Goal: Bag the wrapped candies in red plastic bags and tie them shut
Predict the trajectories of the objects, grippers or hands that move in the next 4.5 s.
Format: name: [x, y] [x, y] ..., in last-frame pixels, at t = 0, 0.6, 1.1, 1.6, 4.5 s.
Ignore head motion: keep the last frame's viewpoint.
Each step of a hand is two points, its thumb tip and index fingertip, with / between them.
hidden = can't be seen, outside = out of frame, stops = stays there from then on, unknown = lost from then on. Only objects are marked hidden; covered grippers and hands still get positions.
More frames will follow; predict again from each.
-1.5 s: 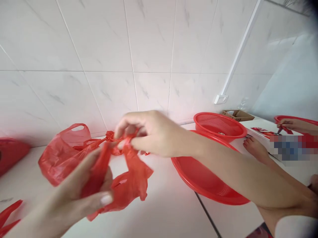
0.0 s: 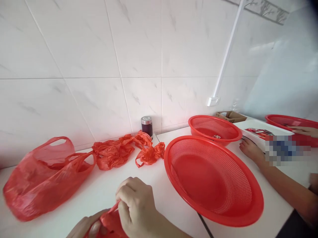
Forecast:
red plastic bag: [110, 225] [102, 226] [111, 219] [115, 213] outside
red plastic bag: [151, 154] [151, 154] [151, 154] [151, 154] [117, 202]
right hand: [124, 202]/[119, 204] [137, 184]/[133, 187] [129, 184]/[131, 188] [135, 180]/[134, 183] [150, 162]/[150, 164]

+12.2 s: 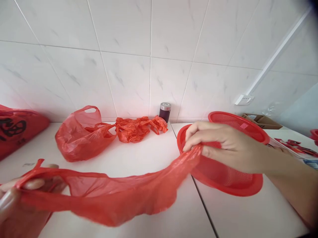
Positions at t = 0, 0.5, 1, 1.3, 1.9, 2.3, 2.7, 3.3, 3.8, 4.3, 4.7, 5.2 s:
red plastic bag: [122, 196] [133, 187] [137, 169] [135, 171] [135, 174] [123, 181] [127, 187] [128, 177] [124, 181] [127, 185] [31, 237] [30, 235]
right hand: [198, 146]/[185, 151] [145, 125]/[131, 126] [151, 136]/[152, 133] [144, 137]/[136, 132] [146, 140]/[142, 143] [156, 142]/[157, 142] [131, 164]/[132, 161] [142, 156]/[138, 157] [149, 153]/[145, 153] [147, 155]/[144, 152] [141, 156]/[141, 154] [141, 157]/[141, 155]

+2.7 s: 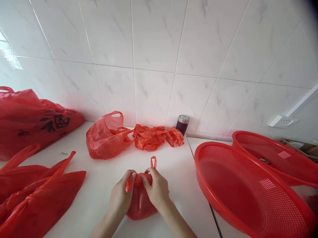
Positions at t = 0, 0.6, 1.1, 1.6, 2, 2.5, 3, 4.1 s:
red plastic bag: [140, 198] [140, 187] [137, 189] [140, 196] [58, 222] [56, 220] [66, 216] [94, 174]
red plastic bag: [174, 137] [174, 137] [174, 137] [174, 137] [174, 137] [174, 137] [174, 137] [168, 164]
left hand: [132, 174]/[135, 177] [126, 176]/[131, 175] [117, 182]/[119, 188] [138, 186]/[139, 186] [62, 199]/[59, 195] [58, 203]/[40, 193] [79, 184]/[82, 176] [164, 157]/[160, 150]
right hand: [145, 173]/[146, 171] [155, 167]/[151, 166] [163, 165]/[159, 164] [161, 167]/[159, 163] [155, 167]/[155, 165] [155, 168]/[155, 165] [156, 168]/[154, 165] [187, 173]/[178, 160]

